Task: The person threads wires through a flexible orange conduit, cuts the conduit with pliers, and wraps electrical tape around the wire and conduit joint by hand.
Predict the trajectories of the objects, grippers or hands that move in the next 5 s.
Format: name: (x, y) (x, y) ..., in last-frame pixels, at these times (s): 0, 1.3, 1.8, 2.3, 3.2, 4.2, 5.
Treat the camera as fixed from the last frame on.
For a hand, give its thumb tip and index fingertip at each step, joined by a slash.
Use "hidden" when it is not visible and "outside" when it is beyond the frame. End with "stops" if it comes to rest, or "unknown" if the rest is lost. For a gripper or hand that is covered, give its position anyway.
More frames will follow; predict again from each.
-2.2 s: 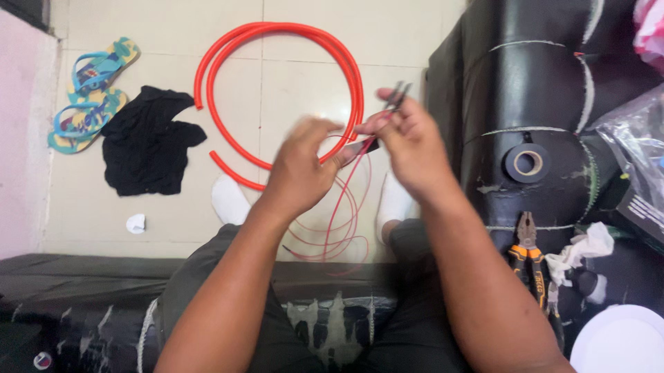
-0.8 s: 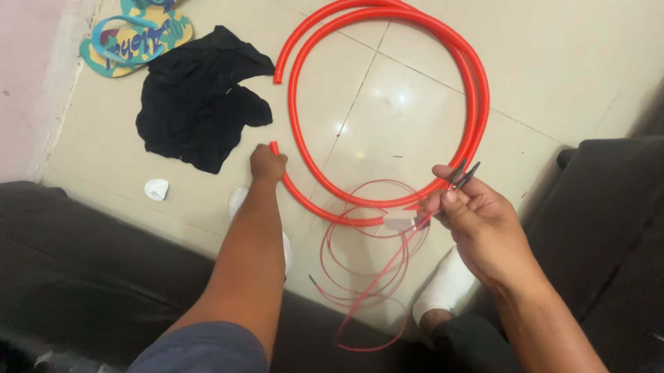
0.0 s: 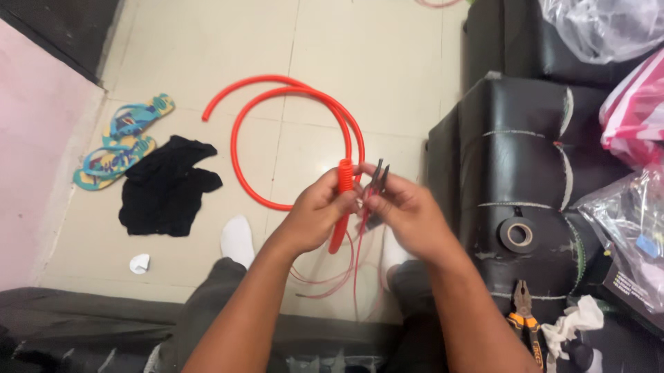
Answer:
orange corrugated conduit: (337, 109) (334, 110) (337, 113) (337, 114) (339, 111) (316, 203) (257, 168)
red wires with small LED driver: (348, 254) (347, 251) (346, 253) (344, 248) (338, 239) (329, 225) (334, 303)
left hand: (355, 191)/(365, 174) (372, 218)/(367, 183) (362, 202)/(355, 193) (368, 201)/(367, 192) (300, 146)/(310, 167) (241, 103)/(258, 129) outside
right hand: (368, 199)/(358, 168) (360, 186)/(351, 164) (362, 187)/(358, 162) (361, 191)/(355, 179) (337, 205)/(339, 188) (335, 209)/(329, 210) (332, 273)/(336, 259)

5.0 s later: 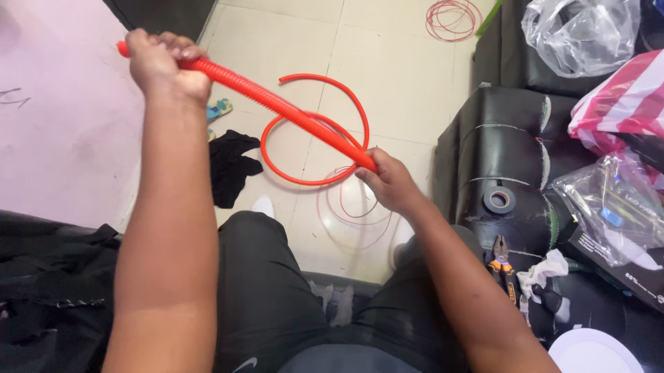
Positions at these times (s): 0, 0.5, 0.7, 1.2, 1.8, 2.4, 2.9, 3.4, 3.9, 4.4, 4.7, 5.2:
orange corrugated conduit: (301, 119) (309, 107) (331, 139) (318, 176) (324, 165) (327, 144) (321, 139) (314, 116) (327, 141) (310, 154) (314, 149) (316, 147)
red wires with small LED driver: (353, 197) (342, 188) (346, 179) (333, 133) (327, 144) (342, 124) (327, 155) (313, 128) (326, 137) (335, 127) (334, 101) (336, 100)
left hand: (140, 30)/(156, 42) (331, 113)/(348, 125) (308, 101)/(325, 116) (231, 94)/(244, 103) (247, 99)/(260, 110) (288, 105)/(302, 116) (252, 99)/(268, 105) (337, 115)/(353, 125) (277, 100)/(285, 111) (223, 103)/(230, 113) (233, 107)/(238, 117) (237, 107)/(244, 118)
right hand: (354, 170)/(356, 163) (340, 145)/(344, 134) (336, 160)/(340, 150) (396, 129)/(395, 126) (393, 162)/(405, 120) (325, 151)/(329, 145) (336, 151)/(338, 145) (341, 142)/(341, 130) (347, 145)/(348, 140) (402, 136)/(403, 124) (390, 152)/(383, 142) (390, 144)/(391, 137)

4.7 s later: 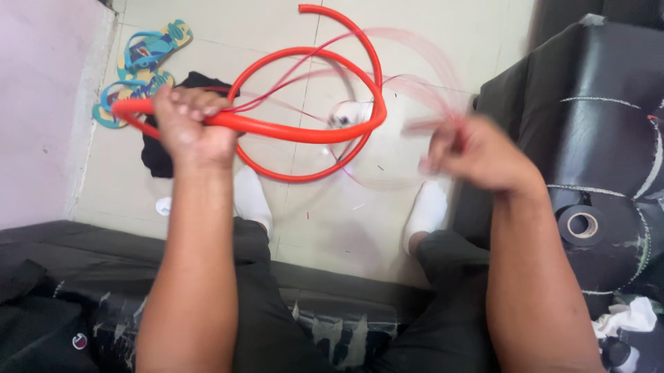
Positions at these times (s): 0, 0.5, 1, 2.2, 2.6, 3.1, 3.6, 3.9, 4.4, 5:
orange corrugated conduit: (306, 136) (308, 136) (310, 141) (326, 136) (292, 117) (306, 72) (312, 75) (318, 66) (318, 86) (309, 147)
red wires with small LED driver: (332, 67) (337, 58) (329, 105) (329, 189) (325, 142) (312, 118) (316, 129) (321, 126) (315, 137) (356, 128)
left hand: (164, 80)/(174, 101) (169, 82)/(184, 104) (181, 81)/(195, 100) (283, 91)/(316, 109) (74, 77)/(96, 93) (80, 109)/(92, 121) (83, 105)/(102, 116) (98, 108)/(120, 113) (96, 119)/(122, 118) (214, 87)/(240, 93)
right hand: (426, 166)/(415, 145) (424, 130)/(427, 112) (414, 140)/(458, 73) (335, 160)/(344, 145) (380, 144)/(382, 130) (425, 111)/(433, 101) (434, 109)/(446, 96) (436, 104)/(450, 95) (434, 122)/(445, 117) (320, 174)/(325, 148)

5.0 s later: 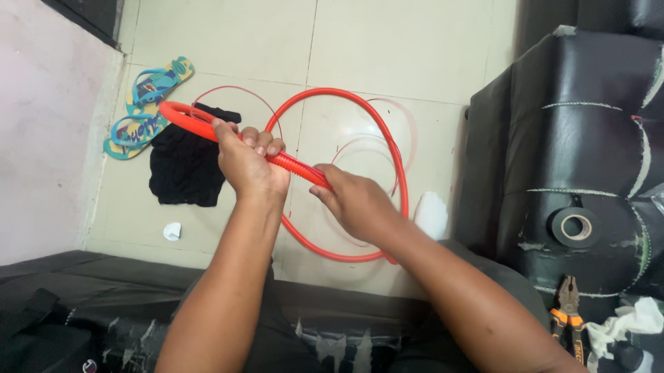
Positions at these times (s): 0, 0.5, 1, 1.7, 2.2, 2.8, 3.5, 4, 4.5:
orange corrugated conduit: (301, 170) (287, 173) (284, 155) (280, 159) (303, 112) (327, 148) (308, 114) (307, 117) (290, 156)
red wires with small LED driver: (342, 150) (339, 165) (284, 149) (280, 152) (324, 113) (315, 180) (269, 133) (278, 126) (249, 134)
left hand: (213, 121)/(236, 125) (174, 113)/(194, 119) (117, 125)/(140, 131) (110, 129)/(137, 134) (193, 99)/(214, 109) (316, 149)/(321, 123) (171, 133)/(180, 129) (151, 138)/(150, 124) (353, 170)/(368, 135)
right hand: (312, 193)/(315, 170) (317, 189)/(307, 183) (334, 172)/(329, 158) (342, 184)/(319, 158) (369, 147)/(350, 121) (357, 164)/(338, 132) (434, 143)/(417, 119) (428, 153)/(425, 144) (366, 164)/(359, 153)

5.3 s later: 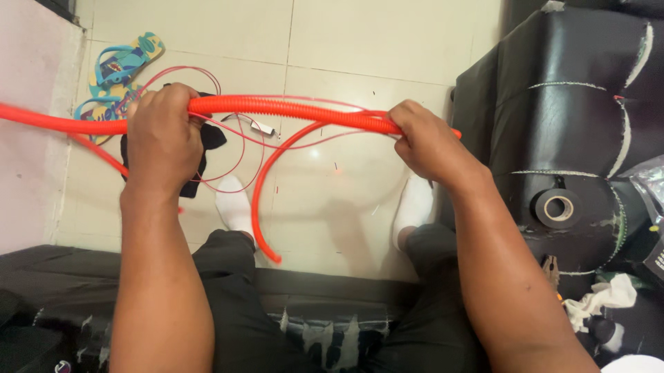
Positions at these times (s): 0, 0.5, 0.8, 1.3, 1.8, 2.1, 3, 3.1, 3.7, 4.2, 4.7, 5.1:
orange corrugated conduit: (296, 110) (310, 123) (308, 124) (313, 123) (318, 119) (328, 121) (324, 129) (323, 134) (345, 158) (435, 188) (490, 281) (483, 362)
red wires with small LED driver: (249, 135) (256, 139) (263, 140) (266, 138) (273, 142) (276, 140) (234, 105) (208, 122) (219, 143) stops
left hand: (195, 110)/(194, 105) (236, 124)/(240, 117) (244, 124)/(248, 119) (259, 131)/(256, 124) (274, 140)/(266, 120) (287, 138)/(277, 128) (253, 156)/(270, 140) (291, 171)/(287, 133) (356, 182)/(379, 104) (434, 219)/(464, 119) (489, 315)/(529, 229) (477, 369)/(533, 335)
right hand: (401, 141)/(394, 129) (368, 163)/(382, 148) (354, 149)/(350, 125) (363, 134)/(368, 136) (370, 126)/(380, 133) (381, 123)/(391, 118) (374, 126)/(373, 131) (366, 130)/(366, 130) (359, 150)/(346, 152) (461, 161)/(438, 163) (528, 247)/(512, 256) (524, 328)/(504, 344)

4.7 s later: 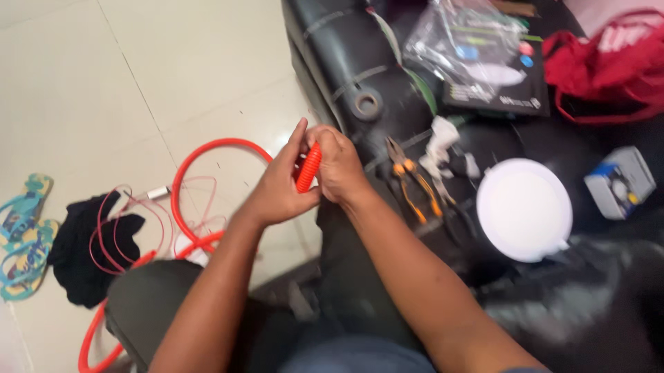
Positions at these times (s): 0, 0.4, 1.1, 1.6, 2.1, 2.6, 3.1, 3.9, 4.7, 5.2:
orange corrugated conduit: (308, 169) (328, 222) (319, 250) (346, 232) (377, 221) (271, 244) (247, 252) (251, 244) stops
black-handled cutting pliers: (449, 204) (449, 204) (449, 204) (447, 204) (454, 207) (315, 264) (279, 279) (282, 269) (279, 265) (281, 263)
left hand: (318, 190)/(303, 120) (329, 229)/(327, 177) (328, 245)/(317, 238) (341, 224)/(334, 229) (365, 210)/(361, 212) (249, 229)/(244, 237) (226, 240)/(222, 250) (230, 237)/(228, 243) stops
right hand: (317, 133)/(311, 144) (340, 183)/(333, 200) (315, 259)/(315, 237) (428, 224)/(447, 197) (451, 232)/(452, 212) (338, 285)/(324, 280) (304, 297)/(281, 270) (304, 290)/(285, 263) (295, 278)/(291, 266) (303, 278)/(285, 256)

